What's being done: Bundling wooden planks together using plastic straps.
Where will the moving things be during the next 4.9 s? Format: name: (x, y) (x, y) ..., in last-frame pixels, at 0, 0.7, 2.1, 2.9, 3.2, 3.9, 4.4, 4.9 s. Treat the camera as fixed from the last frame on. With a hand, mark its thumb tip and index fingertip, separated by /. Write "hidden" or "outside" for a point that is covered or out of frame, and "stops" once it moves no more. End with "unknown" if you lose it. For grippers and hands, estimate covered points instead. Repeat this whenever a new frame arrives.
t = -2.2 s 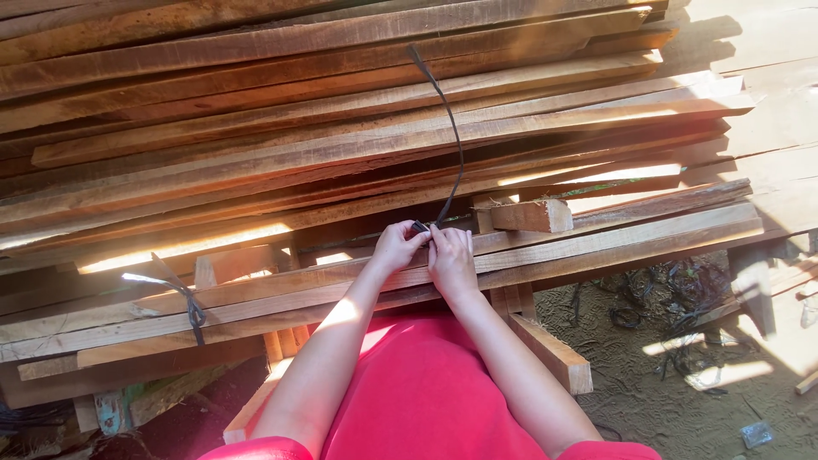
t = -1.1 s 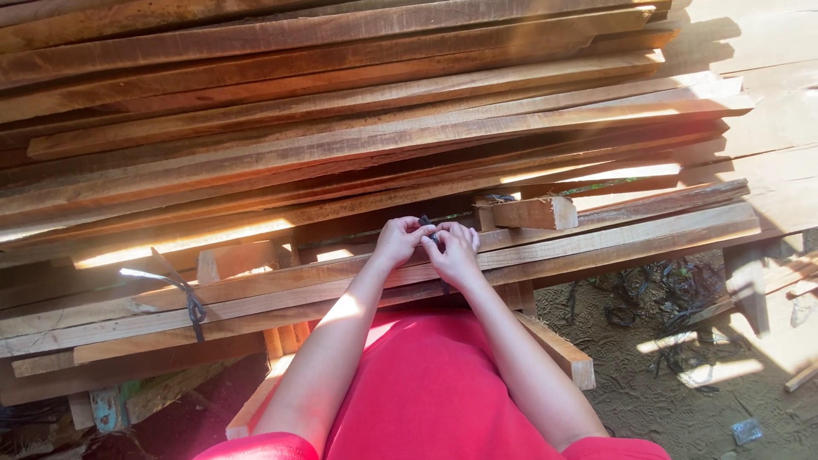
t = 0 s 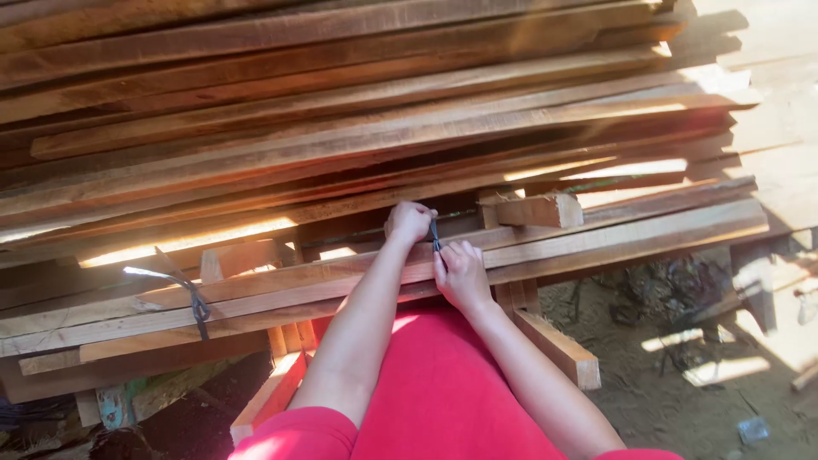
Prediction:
black plastic strap: (435, 238) (434, 229) (431, 218) (429, 216) (426, 224) (433, 235) stops
left hand: (430, 211)/(431, 212) (434, 217)/(434, 214) (430, 212)/(429, 216) (428, 208)/(427, 212) (427, 206)/(427, 209) (429, 206)/(429, 209) (394, 242)/(388, 232) (367, 280)/(369, 277)
right hand: (435, 251)/(441, 263) (431, 247)/(435, 250) (434, 241)/(429, 233) (417, 251)/(429, 253) (416, 245)/(430, 248) (423, 279)/(434, 274) (433, 297)/(439, 226) (443, 287)/(436, 221)

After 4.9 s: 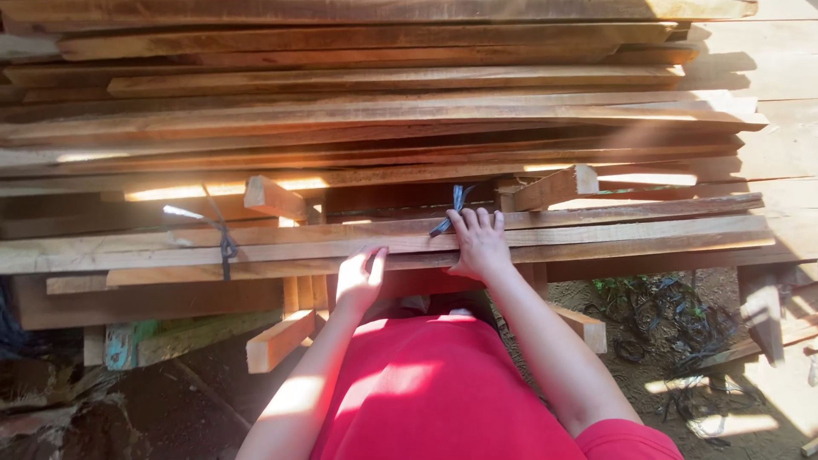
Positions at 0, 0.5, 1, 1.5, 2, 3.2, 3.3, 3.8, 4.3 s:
bundle of wooden planks: (394, 244) (390, 241) (390, 241) (397, 247) (397, 251) (398, 262) (397, 263) (397, 276) (399, 269)
black plastic strap: (452, 216) (452, 216) (452, 216) (465, 232) (461, 234) (461, 267) (461, 268) (461, 289) (460, 278)
left hand: (385, 253)/(387, 251) (376, 279)/(367, 285) (354, 242)/(363, 258) (356, 246)/(364, 254) (357, 249)/(366, 252) (360, 267)/(367, 269) (362, 266)/(368, 269) (362, 291)/(366, 291) (364, 271)/(372, 274)
right hand: (454, 274)/(452, 209) (451, 270)/(452, 205) (433, 259)/(451, 203) (407, 240)/(425, 224) (395, 241)/(416, 232) (401, 264)/(418, 244) (399, 262)/(417, 244) (408, 280)/(415, 246) (404, 265)/(413, 247)

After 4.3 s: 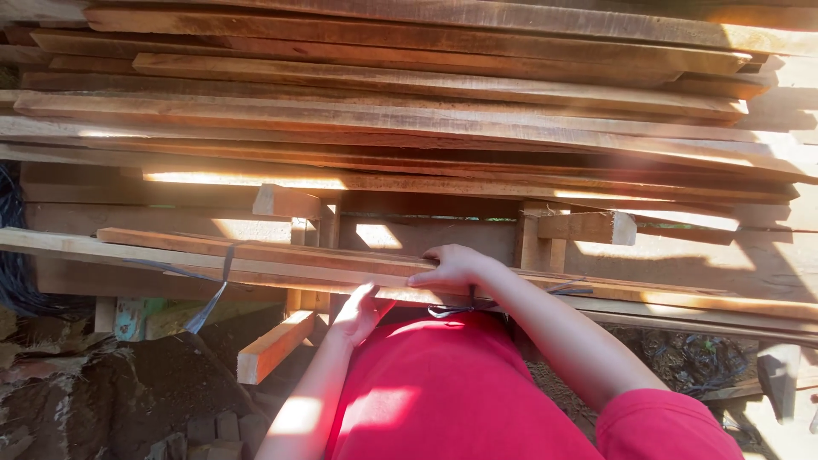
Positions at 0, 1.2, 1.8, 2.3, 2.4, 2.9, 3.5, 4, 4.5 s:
bundle of wooden planks: (409, 280) (416, 269) (408, 257) (416, 263) (420, 264) (411, 266) (438, 294) (621, 370) (762, 407)
black plastic strap: (470, 303) (516, 265) (471, 274) (485, 267) (489, 270) (480, 266) (560, 309) outside outside
left hand: (372, 278)/(380, 280) (328, 269)/(346, 267) (298, 256)/(328, 259) (311, 251)/(341, 253) (309, 249)/(338, 251) (287, 261)/(323, 257) (260, 328)/(308, 278) (474, 353)/(493, 274) (720, 342)/(674, 293)
right hand: (414, 283)/(426, 261) (434, 297)/(439, 232) (438, 274)/(442, 233) (489, 290)/(492, 239) (493, 294)/(496, 242) (492, 288)/(493, 243) (570, 352)/(569, 273) outside outside

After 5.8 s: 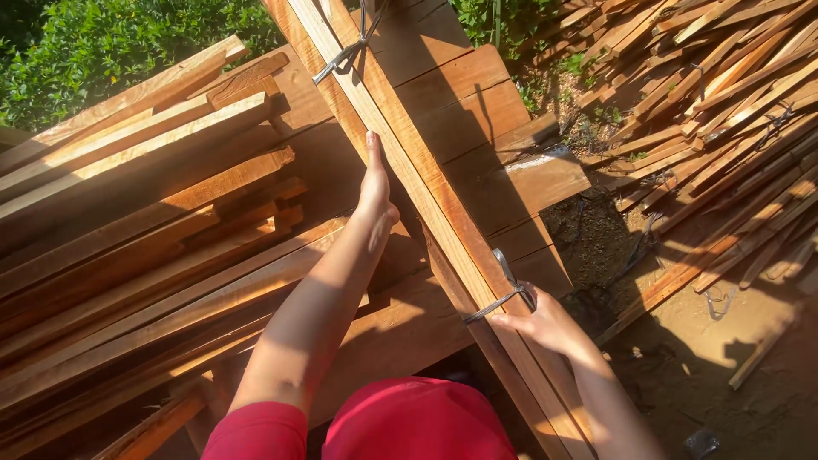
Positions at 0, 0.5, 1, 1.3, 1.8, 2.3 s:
bundle of wooden planks: (441, 236) (443, 216) (439, 197) (434, 199) (425, 191) (410, 201)
black plastic strap: (514, 291) (501, 261) (489, 244) (485, 246) (478, 238) (460, 241)
left hand: (372, 113)/(381, 154) (389, 109)/(382, 152) (391, 93)/(378, 138) (388, 95)/(376, 141) (405, 139)/(361, 140) (393, 174)/(362, 165)
right hand: (491, 321)/(504, 289) (492, 271)/(501, 277) (482, 245)/(494, 258) (475, 247)/(490, 260) (449, 291)/(490, 238) (436, 289)/(469, 250)

